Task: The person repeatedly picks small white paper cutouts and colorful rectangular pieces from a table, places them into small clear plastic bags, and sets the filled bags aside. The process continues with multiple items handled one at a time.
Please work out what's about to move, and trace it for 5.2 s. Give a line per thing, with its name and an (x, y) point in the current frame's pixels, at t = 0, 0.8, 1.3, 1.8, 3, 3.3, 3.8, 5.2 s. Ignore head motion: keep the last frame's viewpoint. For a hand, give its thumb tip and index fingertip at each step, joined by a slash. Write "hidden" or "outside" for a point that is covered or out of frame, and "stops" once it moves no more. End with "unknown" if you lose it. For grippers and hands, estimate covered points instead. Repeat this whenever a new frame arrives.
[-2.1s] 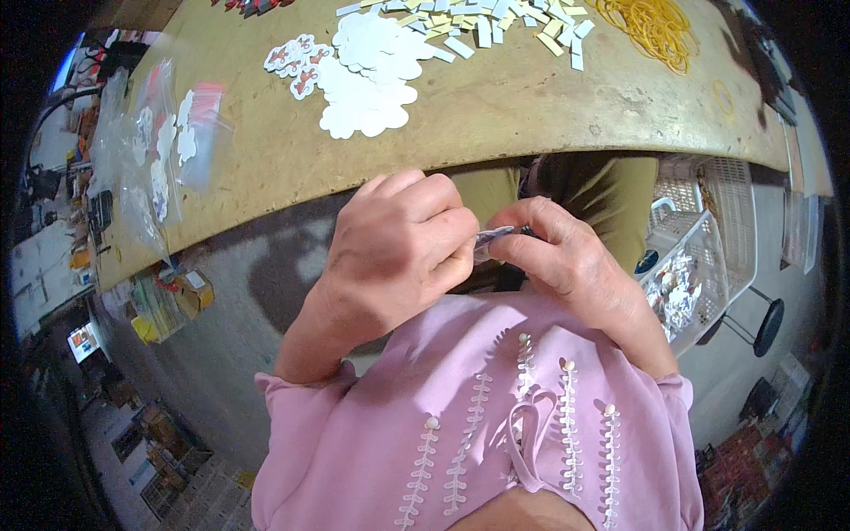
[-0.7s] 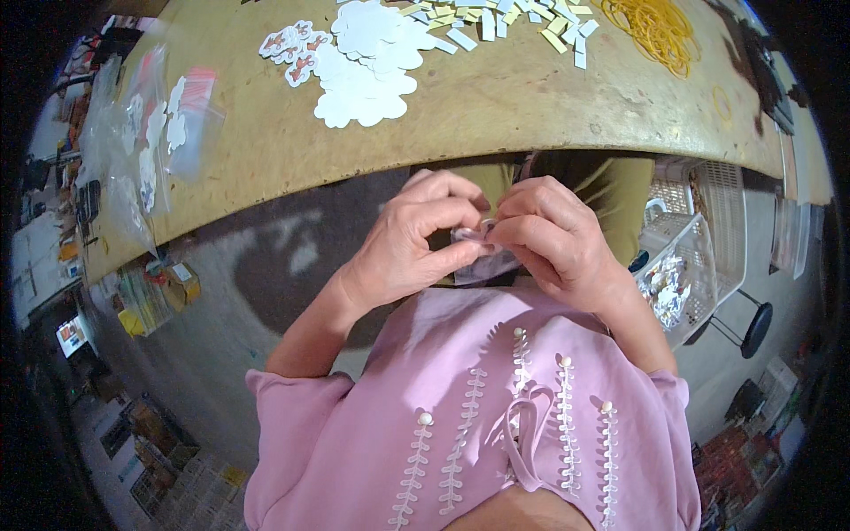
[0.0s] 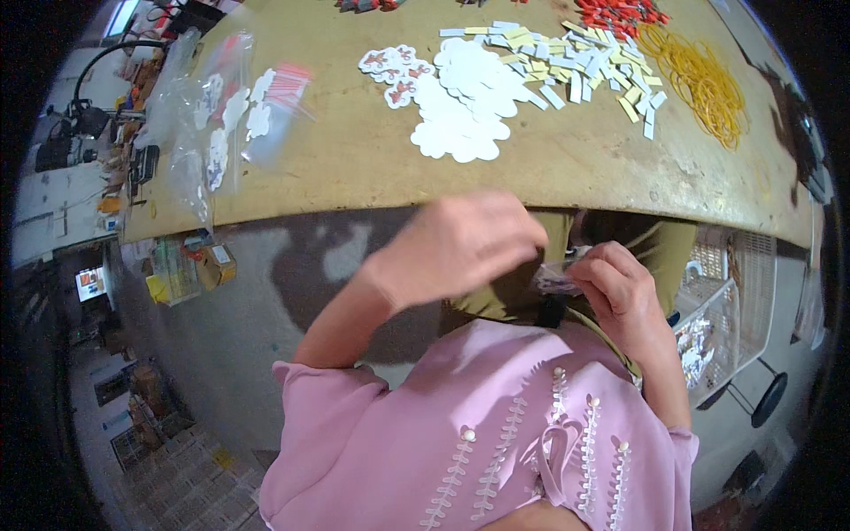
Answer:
small clear zip bag: (558, 276) (561, 274) (559, 271) (557, 268) (556, 269) (555, 270) (554, 269) (565, 250)
left hand: (516, 241)/(524, 225) (397, 104)/(392, 93) (399, 106)/(395, 92) (391, 97)/(397, 89) (397, 90)/(399, 84) (399, 91)/(399, 87) (395, 92)/(382, 77) (418, 150)/(420, 138)

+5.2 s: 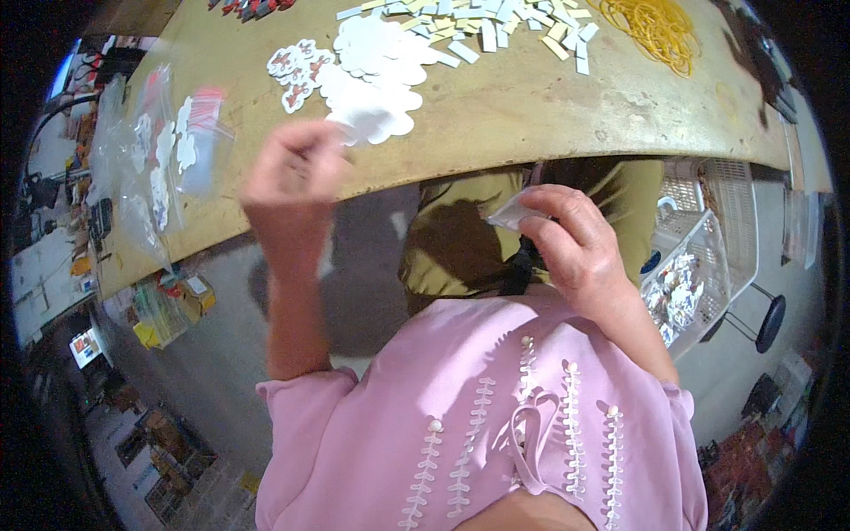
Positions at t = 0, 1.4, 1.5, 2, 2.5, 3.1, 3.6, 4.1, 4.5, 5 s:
small clear zip bag: (513, 212) (529, 192) (524, 213) (528, 219) (544, 210) (530, 214) (540, 219) (542, 237) (540, 228) (537, 226)
white scalloped paper cutout: hidden hidden hidden hidden (542, 218) (528, 220) (529, 227) (531, 235) (533, 225) (534, 228)
small yellow-and-white rectangular pad: hidden hidden hidden hidden (472, 67) (507, 207) (523, 215) (538, 223) (549, 230) (546, 229)
left hand: (330, 143)/(329, 131) (400, 98)/(405, 90) (406, 88)/(411, 79) (458, 71)/(458, 57) (467, 81)/(467, 65) (484, 216)/(499, 197) (515, 231)/(513, 217) (491, 218)/(500, 203) (466, 195)/(478, 191) (284, 24)/(285, 9)
right hand: (533, 244)/(528, 221) (557, 200)/(558, 192) (554, 220)/(554, 210) (549, 238)/(550, 225) (561, 253)/(567, 237) (546, 251)/(554, 236) (570, 229)/(575, 218) (560, 270)/(563, 261) (559, 280)/(562, 278) (555, 271)/(557, 264)

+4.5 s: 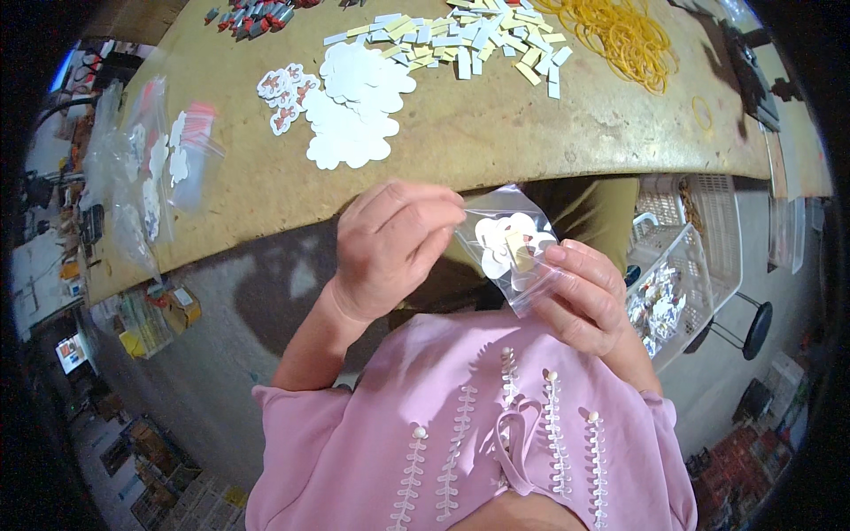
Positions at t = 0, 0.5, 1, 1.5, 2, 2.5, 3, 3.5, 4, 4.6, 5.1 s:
small clear zip bag: (510, 247) (509, 245) (511, 217) (528, 226) (540, 227) (544, 230) (536, 240) (545, 234) (546, 224) (542, 240) (531, 234)
small gray motor with red cap: hidden (280, 19) (356, 32) (534, 224) (540, 224) (540, 229) (534, 237) (547, 237) (545, 223) hidden hidden
small red clip: hidden hidden hidden hidden outside (544, 226) hidden hidden hidden hidden hidden
yellow rubber band: hidden hidden hidden hidden hidden hidden hidden outside (539, 19) (538, 234) (529, 240)
left hand: (440, 215)/(450, 212) (276, 45)/(278, 30) (356, 48)/(348, 33) (510, 202)/(537, 182) outside (525, 229)/(552, 212) (515, 45)/(519, 36) outside (529, 14)/outside (506, 256)/(523, 243) (495, 275)/(517, 247)
right hand: (530, 296)/(531, 293) (528, 288)/(528, 280) (532, 249)/(527, 232) (528, 259)/(522, 237) (553, 255)/(552, 237) (539, 264)/(543, 244) (543, 274)/(543, 257) (556, 265)/(556, 250) (551, 250)/(557, 240) (535, 264)/(537, 251) (530, 269)/(534, 255)

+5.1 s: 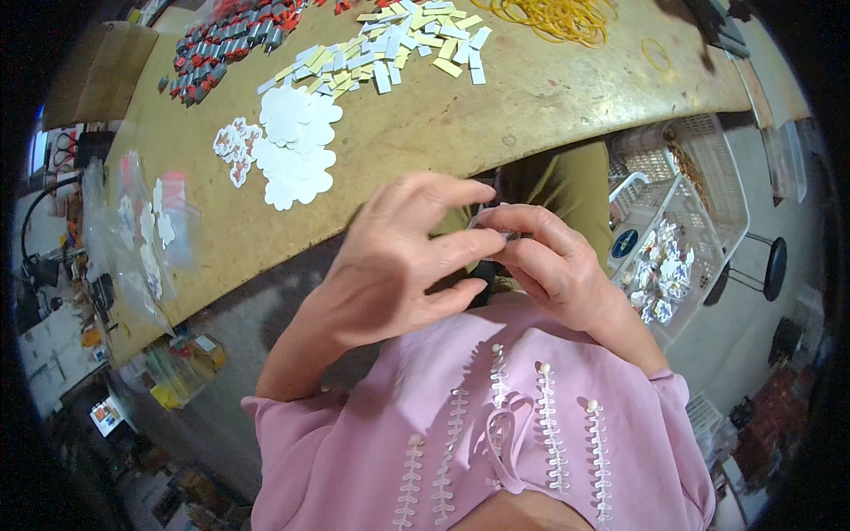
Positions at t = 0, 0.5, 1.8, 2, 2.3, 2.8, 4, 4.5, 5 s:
small clear zip bag: (491, 228) (480, 239) (646, 208) hidden hidden hidden hidden hidden hidden
small clear zip bag: hidden hidden hidden hidden hidden hidden (222, 246) (453, 217) (487, 207)
stack of clear zip bags with red strips: (178, 218) (178, 218) (178, 218) (178, 214) (194, 207) stops
white scalloped paper cutout: (165, 228) (165, 228) (165, 228) (175, 219) (192, 203) (211, 205) hidden hidden hidden
left hand: (463, 277)/(476, 245) (474, 264)/(467, 227) (284, 205)/(276, 196) (194, 203)/(170, 191) (245, 208)/(218, 183) (221, 207)/(203, 211) (265, 270)/(249, 256) (466, 272)/(475, 256) (475, 240)/(467, 237)
right hand: (499, 263)/(498, 250) (506, 253)/(505, 243) (662, 200)/(658, 193) (681, 234)/(683, 232) (653, 215)/(654, 210) (623, 172)/(617, 163) (616, 174)/(609, 163) (489, 244)/(479, 260) (483, 226)/(490, 240)

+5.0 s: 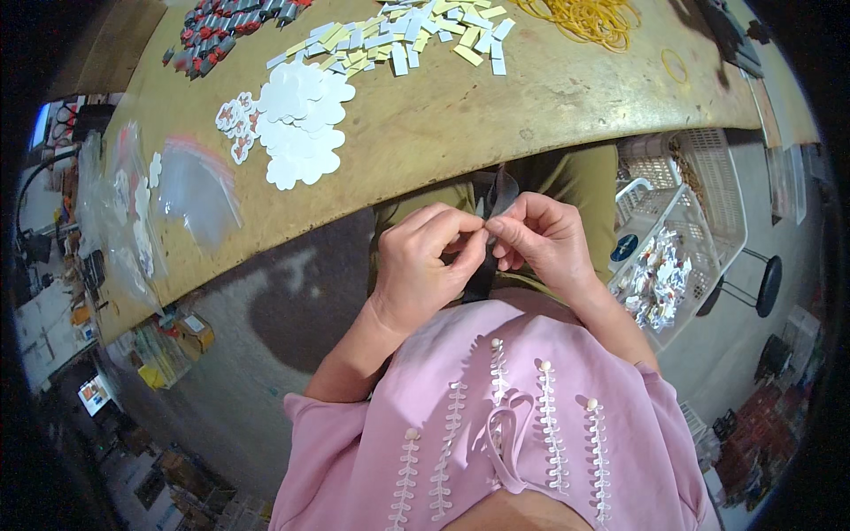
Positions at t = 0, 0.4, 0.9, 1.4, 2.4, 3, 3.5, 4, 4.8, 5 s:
small clear zip bag: (495, 199) (505, 217) (473, 253) (481, 236) (465, 245) (463, 247) (482, 227) (463, 218) (473, 240) (477, 235)
white scalloped paper cutout: hidden hidden (281, 133) (301, 116) (454, 246) hidden hidden (463, 223) hidden hidden
small printed paper cutout: (242, 149) (242, 149) (242, 149) (242, 149) (242, 149) (242, 149) (244, 140) (455, 231) hidden hidden
left hand: (481, 232)/(473, 229) (479, 245)/(485, 235) (434, 264)/(436, 253) (304, 119)/(299, 100) (433, 250)/(436, 238) (428, 247)/(431, 234) (245, 149)/(240, 143) (433, 239)/(431, 231) (218, 64)/(212, 56) (221, 67)/(212, 63)
right hand: (490, 219)/(496, 233) (505, 211)/(507, 229) (506, 272)/(489, 257) (512, 256)/(496, 240) (483, 265)/(467, 249) (487, 246)/(476, 235) (515, 237)/(502, 226) (474, 256)/(467, 235) (499, 263)/(486, 245) (506, 255)/(495, 241)

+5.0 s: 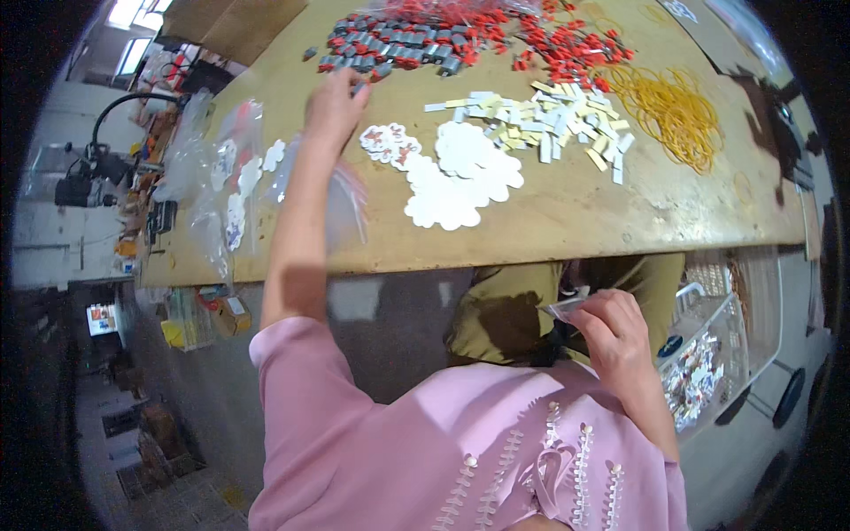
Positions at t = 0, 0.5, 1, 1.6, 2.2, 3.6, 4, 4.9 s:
small clear zip bag: (564, 309) (568, 297) (581, 301) (593, 299) (588, 298) (595, 307) (598, 310) (618, 305)
white scalloped paper cutout: hidden hidden hidden hidden hidden (595, 309) (602, 312) (616, 317)
small gray motor with red cap: (360, 86) (567, 301) (579, 298) (594, 301) (587, 299) hidden hidden (614, 287)
small yellow-and-white rectangular pad: hidden hidden hidden (585, 159) (585, 155) hidden hidden (629, 283)
left hand: (361, 86)/(352, 79) (554, 308)/(574, 283) (603, 184)/(594, 175) (590, 172)/(585, 156) (578, 157)/(578, 146) (571, 306)/(592, 289) (580, 322)/(580, 317) (511, 110)/(513, 105)
right hand: (582, 331)/(578, 317) (572, 325)/(575, 305) (584, 332)/(585, 315) (596, 326)/(599, 313) (592, 326)/(593, 311) (595, 331)/(604, 316) (601, 337)/(606, 319) (620, 345)/(630, 337)

